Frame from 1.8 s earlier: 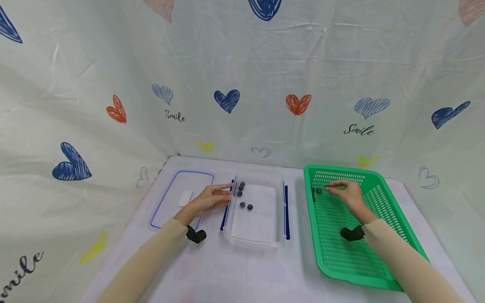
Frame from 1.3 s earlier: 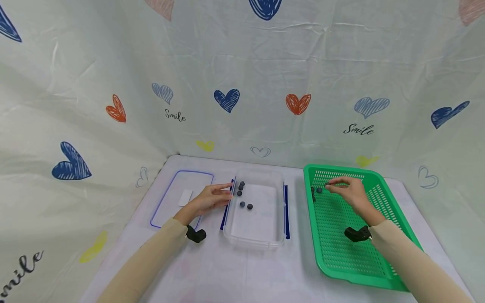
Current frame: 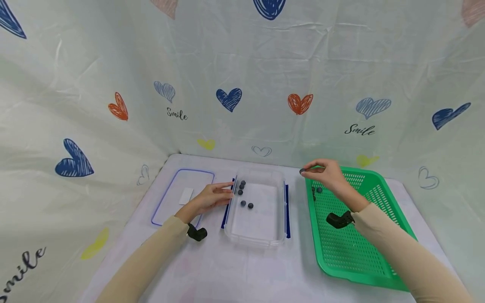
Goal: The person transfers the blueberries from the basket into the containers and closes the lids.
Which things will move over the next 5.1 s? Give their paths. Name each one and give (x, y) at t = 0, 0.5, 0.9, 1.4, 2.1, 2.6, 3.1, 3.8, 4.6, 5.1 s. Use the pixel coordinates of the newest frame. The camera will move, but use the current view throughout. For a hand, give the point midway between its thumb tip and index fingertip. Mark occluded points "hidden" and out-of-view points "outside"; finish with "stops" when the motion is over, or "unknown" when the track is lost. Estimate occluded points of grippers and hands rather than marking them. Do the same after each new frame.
blueberry: (302, 171) (287, 169) (276, 171) (266, 176) (256, 181) (257, 190) stops
right hand: (301, 172) (288, 170) (278, 174) (268, 178) (258, 184) (259, 182) (269, 178) (301, 169) (320, 180) (322, 188)

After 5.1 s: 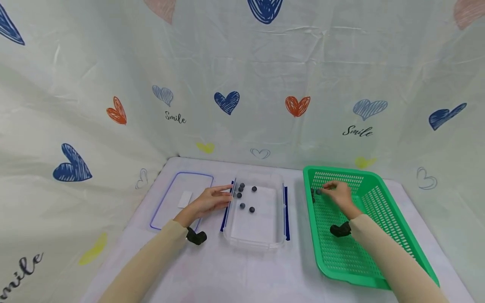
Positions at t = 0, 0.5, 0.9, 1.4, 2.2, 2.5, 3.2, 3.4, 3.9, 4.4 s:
blueberry: (318, 192) (318, 191) (317, 191) (317, 192) (322, 188) (323, 186) (319, 177) (316, 176) (307, 174) (292, 171)
right hand: (321, 190) (319, 192) (318, 192) (317, 192) (322, 189) (324, 187) (319, 179) (316, 176) (307, 175) (292, 172)

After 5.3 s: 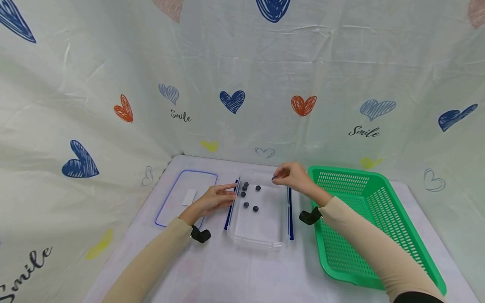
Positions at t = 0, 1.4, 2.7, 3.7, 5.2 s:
blueberry: (274, 179) (272, 204) stops
right hand: (272, 181) (278, 180) (318, 188) (317, 201) (325, 200)

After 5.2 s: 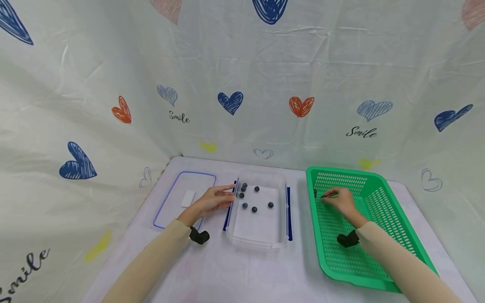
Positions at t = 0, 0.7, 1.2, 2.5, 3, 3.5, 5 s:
blueberry: (321, 198) (330, 192) (331, 188) (325, 179) (309, 176) (294, 174) (269, 183)
right hand: (323, 200) (330, 195) (331, 190) (325, 181) (308, 177) (294, 175) (268, 185)

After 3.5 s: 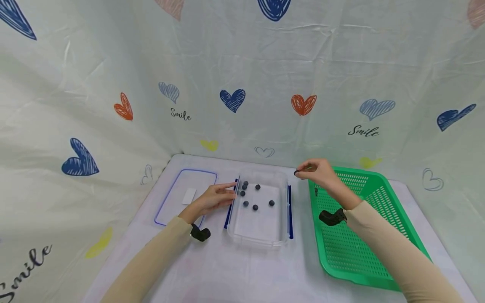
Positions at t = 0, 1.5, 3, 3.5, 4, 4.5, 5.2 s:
blueberry: (296, 173) (271, 182) (261, 192) stops
right hand: (295, 173) (269, 183) (297, 177) (314, 179) (320, 186) (317, 193) (316, 195)

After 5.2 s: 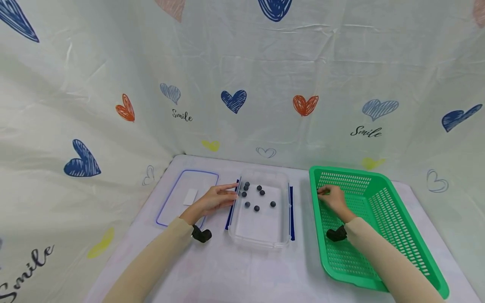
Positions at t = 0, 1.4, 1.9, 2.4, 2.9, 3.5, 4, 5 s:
blueberry: (319, 195) (320, 196) (326, 192) (330, 188) (330, 186) (319, 185) (308, 181) (276, 184)
right hand: (318, 196) (321, 198) (325, 192) (330, 188) (330, 187) (320, 184) (308, 180) (276, 185)

